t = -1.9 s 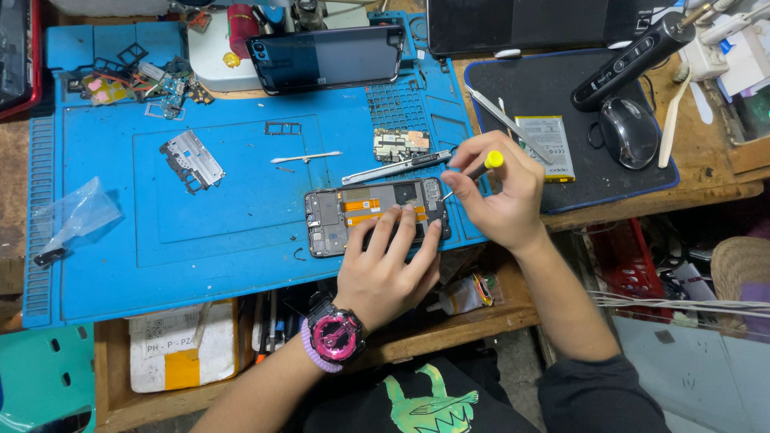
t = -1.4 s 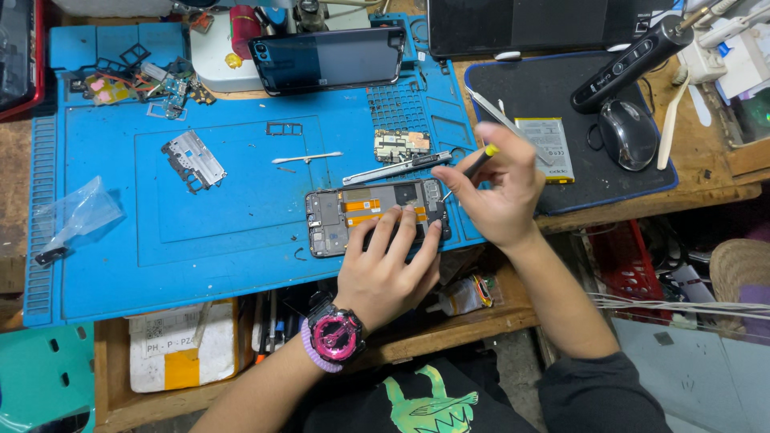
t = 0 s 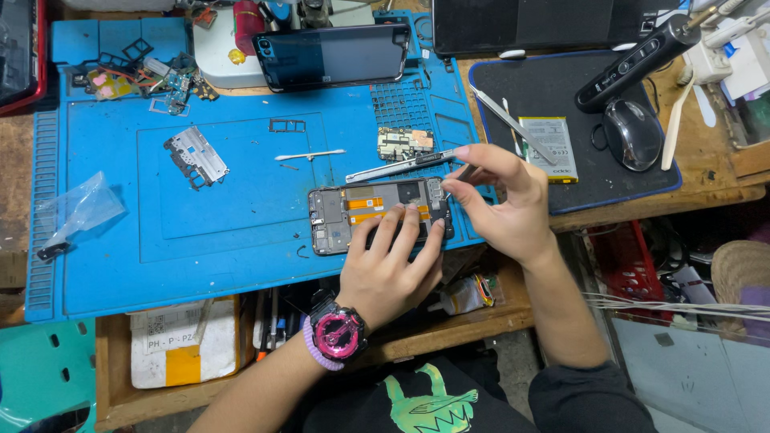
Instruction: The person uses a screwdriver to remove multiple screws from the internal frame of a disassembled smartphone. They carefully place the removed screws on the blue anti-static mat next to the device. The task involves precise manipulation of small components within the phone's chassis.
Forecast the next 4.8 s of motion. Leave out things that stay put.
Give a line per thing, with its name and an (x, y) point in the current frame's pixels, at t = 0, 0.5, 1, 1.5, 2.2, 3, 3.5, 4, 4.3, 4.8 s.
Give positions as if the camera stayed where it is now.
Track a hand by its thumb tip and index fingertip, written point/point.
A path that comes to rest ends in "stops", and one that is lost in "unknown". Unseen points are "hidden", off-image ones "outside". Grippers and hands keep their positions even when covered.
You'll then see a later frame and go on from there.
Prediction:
right hand: (446, 184)/(464, 150) (452, 190)/(465, 150) (463, 182)/(494, 136) (460, 192)/(478, 158) (449, 185)/(473, 150) (454, 187)/(468, 152) (461, 184)/(472, 149) (450, 186)/(464, 155) (451, 184)/(474, 154) (455, 192)/(456, 162)

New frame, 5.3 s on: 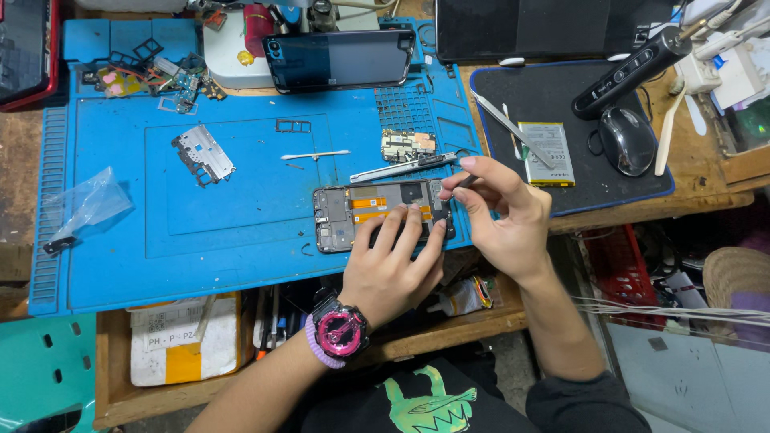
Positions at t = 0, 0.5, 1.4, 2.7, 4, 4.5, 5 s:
black precision screwdriver with yellow cap: (467, 183) (468, 181) (314, 116) (299, 129) (503, 205) stops
right hand: (457, 188)/(467, 158) (458, 191)/(473, 156) (316, 124)/(302, 110) (296, 134)/(282, 119) (514, 210)/(501, 201) stops

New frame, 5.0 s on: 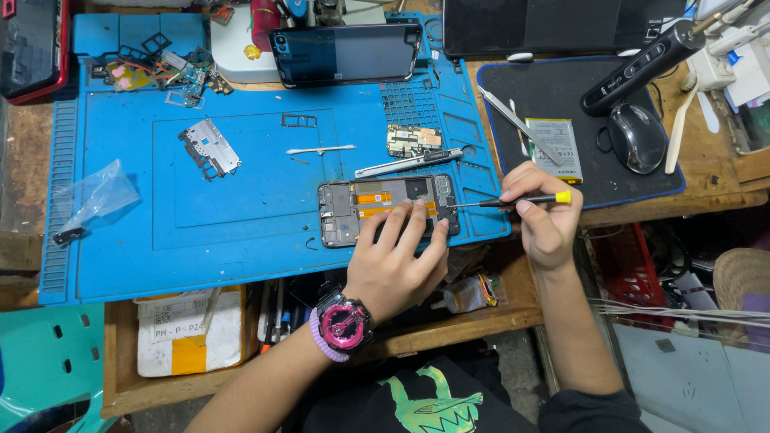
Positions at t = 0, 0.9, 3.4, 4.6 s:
black precision screwdriver with yellow cap: (510, 202) (504, 195) (504, 229) (503, 225)
right hand: (521, 207)/(507, 199) (510, 197)/(500, 193) (505, 233)/(500, 224) (504, 231)/(499, 220)

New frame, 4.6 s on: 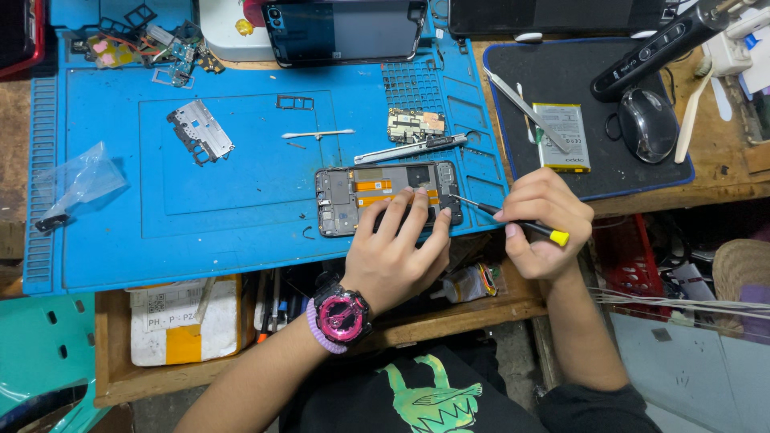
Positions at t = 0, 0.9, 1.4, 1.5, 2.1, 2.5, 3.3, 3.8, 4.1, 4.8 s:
black precision screwdriver with yellow cap: (509, 218) (507, 221) (506, 221) (506, 221) (504, 220) (505, 221) (503, 219) (503, 220) (502, 220) (504, 191)
right hand: (509, 223)/(505, 212) (507, 225)/(502, 214) (506, 226)/(501, 215) (505, 225)/(500, 214) (504, 224)/(499, 214) (505, 224)/(499, 214) (504, 224)/(498, 213) (503, 224)/(496, 213) (502, 224)/(496, 214) (504, 194)/(498, 186)

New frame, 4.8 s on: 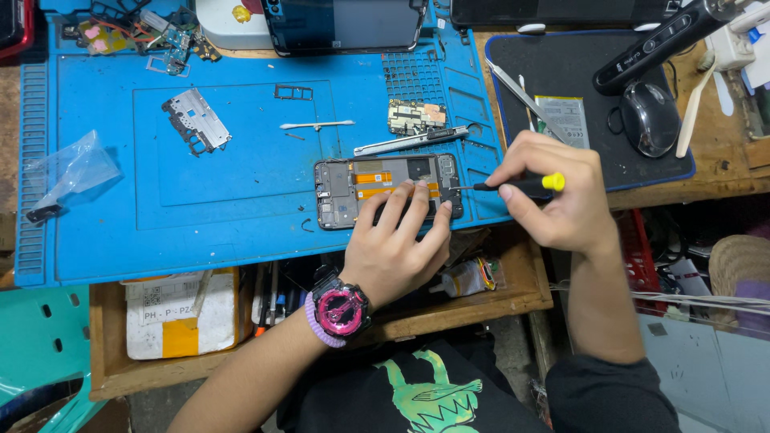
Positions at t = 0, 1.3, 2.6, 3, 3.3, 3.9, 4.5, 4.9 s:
black precision screwdriver with yellow cap: (507, 185) (479, 167) (469, 178) (474, 182) (476, 179) (473, 181) (464, 183) (472, 175)
right hand: (506, 188)/(500, 180) (450, 170)/(489, 143) (466, 183)/(484, 156) (460, 192)/(493, 164) (463, 187)/(490, 158) (463, 195)/(492, 158) (457, 194)/(477, 165) (460, 180)/(482, 152)

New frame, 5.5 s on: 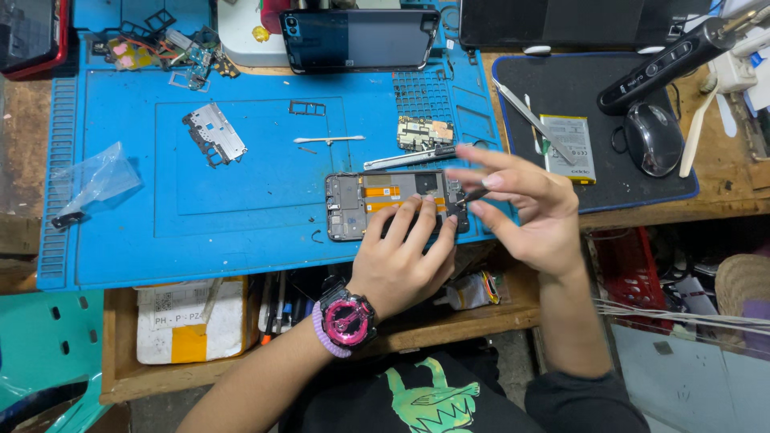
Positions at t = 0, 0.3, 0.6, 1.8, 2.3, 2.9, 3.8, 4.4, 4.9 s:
black precision screwdriver with yellow cap: (474, 196) (471, 195) (475, 196) (480, 195) (516, 180) (317, 93) (313, 106) (313, 105) (333, 94)
right hand: (472, 210)/(490, 179) (473, 204)/(485, 182) (472, 202)/(487, 177) (473, 197)/(490, 176) (484, 187)/(516, 150) (304, 94)/(295, 85) (301, 88)/(289, 95) (307, 88)/(294, 95) (335, 79)/(317, 85)

